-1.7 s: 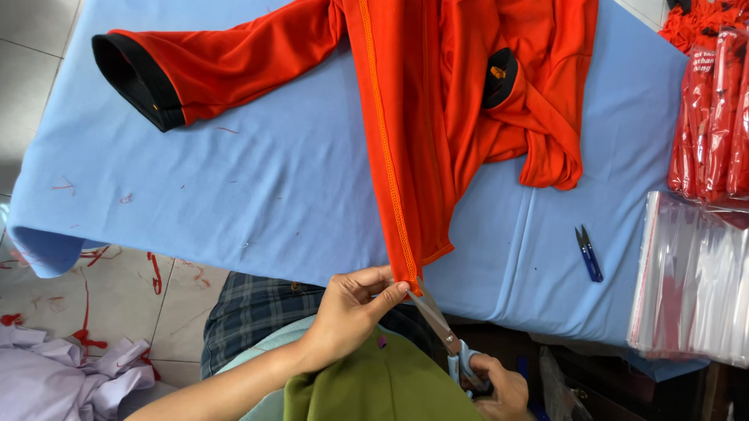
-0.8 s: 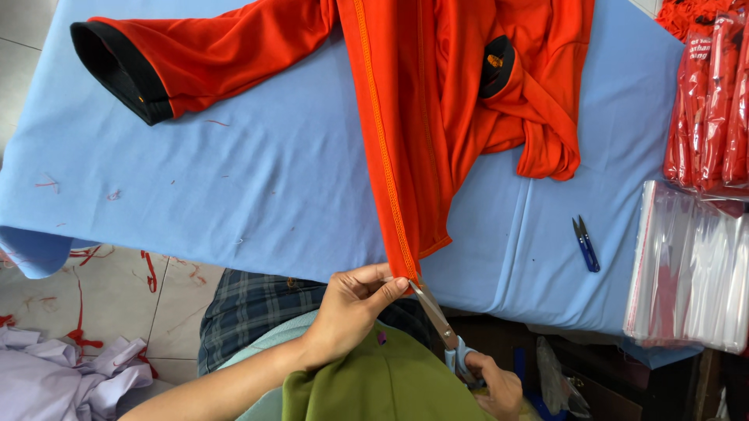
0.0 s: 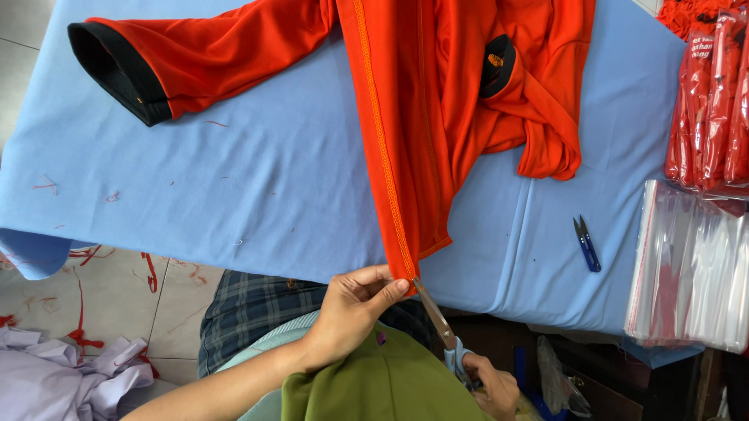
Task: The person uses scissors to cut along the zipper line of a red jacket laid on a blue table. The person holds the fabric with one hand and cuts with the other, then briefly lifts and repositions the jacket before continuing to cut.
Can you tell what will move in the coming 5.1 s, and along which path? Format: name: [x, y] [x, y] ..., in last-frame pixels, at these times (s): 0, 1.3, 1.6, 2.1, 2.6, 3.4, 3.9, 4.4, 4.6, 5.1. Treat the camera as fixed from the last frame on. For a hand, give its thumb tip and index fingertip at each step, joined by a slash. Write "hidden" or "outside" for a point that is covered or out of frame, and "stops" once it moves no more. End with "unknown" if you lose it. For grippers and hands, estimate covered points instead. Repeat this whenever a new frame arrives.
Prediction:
red jacket with black cuffs: [446, 70] [446, 73] [446, 70] [443, 70] [443, 70] [458, 59] [457, 59] [463, 57] stops
large scissors with light blue handles: [448, 337] [446, 334] [440, 335] [436, 329] [435, 326] [437, 318] [433, 314] [436, 312] [435, 312] [436, 300]
left hand: [406, 284]/[415, 276] [409, 289]/[419, 275] [407, 288]/[416, 275] [405, 290]/[414, 282] [405, 288]/[417, 279] [410, 275]/[423, 277] [411, 275]/[420, 287] [409, 257]/[425, 262] [411, 258]/[420, 268] [414, 261]/[416, 277]
right hand: [467, 371]/[465, 364] [482, 381]/[458, 361] [444, 382]/[454, 361] [434, 375]/[449, 360] [434, 371]/[446, 360] [434, 366]/[447, 354] [434, 353]/[446, 353] [429, 346]/[440, 352] [430, 356]/[446, 353] [421, 339]/[443, 346]

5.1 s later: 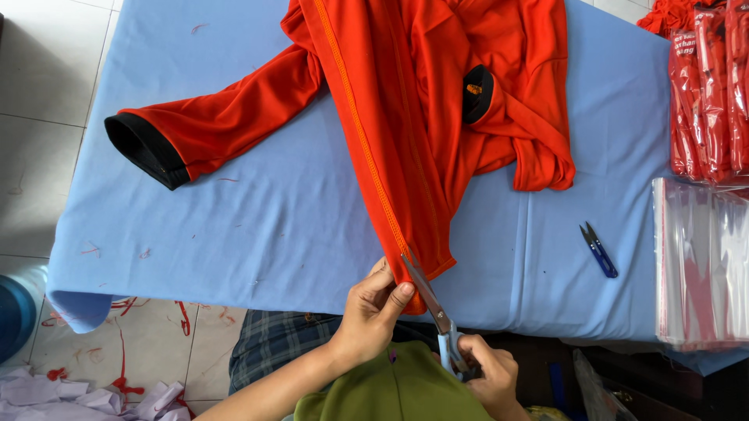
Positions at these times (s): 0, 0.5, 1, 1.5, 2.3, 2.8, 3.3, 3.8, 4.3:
large scissors with light blue handles: [441, 318] [439, 319] [437, 314] [436, 309] [429, 305] [430, 301] [425, 306] [426, 298] [426, 300]
left hand: [409, 282]/[414, 297] [402, 271]/[417, 267] [408, 280]/[414, 290] [405, 277]/[412, 289] [399, 274]/[405, 284] [399, 273]/[407, 281] [391, 264]/[405, 272] [396, 269]/[407, 275] [387, 255]/[400, 266]
right hand: [431, 357]/[453, 362] [429, 352]/[446, 360] [424, 348]/[445, 352] [432, 343]/[443, 350] [416, 341]/[442, 346] [425, 332]/[441, 343] [410, 345]/[435, 348] [416, 334]/[440, 340] [412, 337]/[438, 341]

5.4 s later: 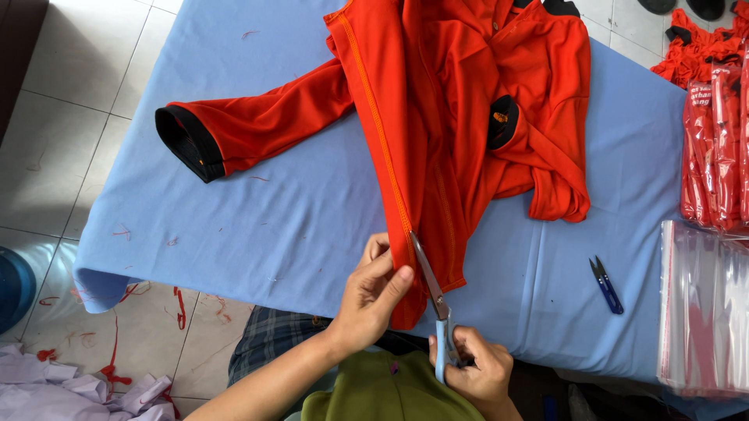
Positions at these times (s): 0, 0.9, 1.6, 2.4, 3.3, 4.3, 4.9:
red jacket with black cuffs: [453, 116] [448, 116] [447, 116] [447, 116] [447, 115] [445, 116] [438, 117]
large scissors with light blue handles: [440, 305] [431, 296] [427, 295] [426, 294] [425, 290] [424, 280] [420, 277]
left hand: [408, 269]/[420, 273] [400, 264]/[412, 272] [397, 259]/[409, 263] [392, 247]/[406, 250] [388, 241]/[395, 254] [395, 251]/[407, 246] [385, 235]/[397, 243]
right hand: [432, 336]/[449, 345] [422, 333]/[443, 338] [412, 339]/[441, 339] [412, 336]/[437, 336] [412, 334]/[438, 335] [414, 322]/[434, 320] [407, 325]/[435, 325]

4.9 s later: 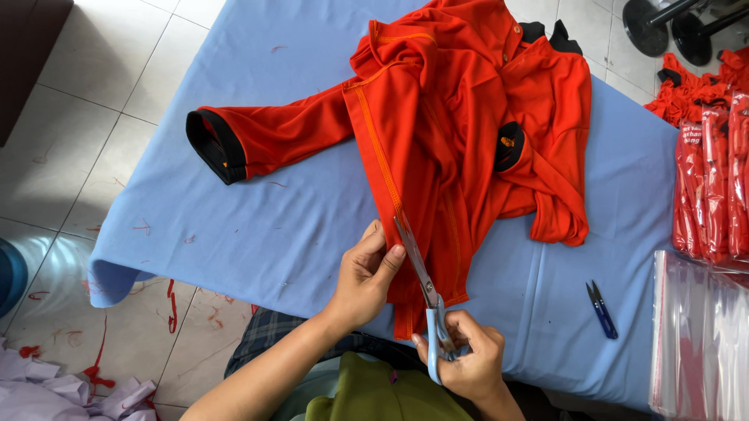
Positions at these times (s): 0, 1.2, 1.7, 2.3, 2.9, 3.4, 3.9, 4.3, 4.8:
large scissors with light blue handles: [428, 289] [427, 286] [433, 282] [428, 276] [430, 276] [428, 272] [428, 269] [426, 273] [426, 265]
left hand: [401, 245]/[411, 253] [400, 245]/[414, 246] [403, 247]/[403, 262] [400, 237]/[412, 234] [390, 226]/[394, 252] [395, 231]/[403, 235] [396, 232]/[400, 242] [390, 223]/[400, 229] [394, 229]/[405, 224]
right hand: [413, 335]/[440, 336] [406, 338]/[444, 334] [420, 321]/[443, 326] [409, 327]/[442, 321] [417, 317]/[445, 322] [410, 322]/[441, 315] [417, 310]/[442, 314] [408, 320]/[441, 314] [413, 310]/[444, 308]

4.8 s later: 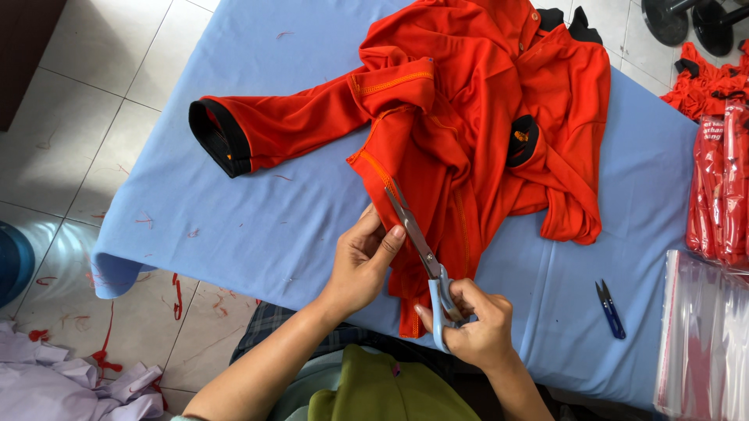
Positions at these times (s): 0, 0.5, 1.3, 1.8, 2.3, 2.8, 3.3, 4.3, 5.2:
large scissors with light blue handles: [432, 263] [431, 263] [431, 256] [429, 260] [428, 258] [425, 262] [425, 258] [429, 272] [434, 289]
left hand: [400, 228]/[411, 222] [387, 209]/[391, 230] [395, 222]/[405, 221] [390, 214]/[400, 215] [393, 223]/[403, 224] [384, 210]/[391, 221] [395, 224]/[401, 235] [380, 213]/[386, 194] [380, 227]/[392, 209]
right hand: [417, 308]/[450, 308] [418, 310]/[449, 307] [422, 296]/[450, 300] [414, 309]/[446, 303] [415, 301]/[449, 301] [409, 308]/[447, 307] [408, 305]/[448, 302] [413, 318]/[448, 315] [420, 332]/[451, 334]

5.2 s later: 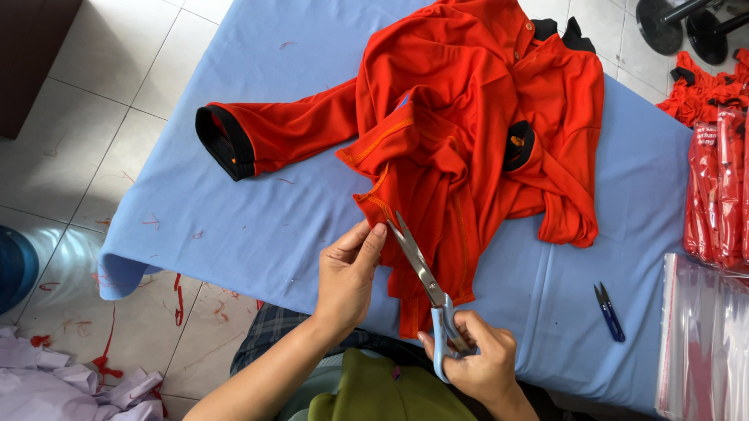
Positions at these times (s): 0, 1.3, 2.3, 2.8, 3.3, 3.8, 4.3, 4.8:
large scissors with light blue handles: [434, 291] [434, 286] [435, 283] [439, 275] [439, 274] [483, 199] [552, 255] [531, 241]
left hand: [381, 229]/[393, 212] [381, 230]/[395, 213] [387, 239]/[393, 212] [387, 237]/[397, 215] [388, 239]/[395, 214] [339, 216]/[337, 191] [264, 197]/[251, 167] [411, 333]/[411, 323]
right hand: [421, 333]/[451, 335] [427, 323]/[454, 330] [425, 319]/[455, 325] [439, 308]/[466, 326] [440, 304]/[467, 322] [412, 255]/[442, 234] [534, 275]/[536, 324] [475, 290]/[500, 269]

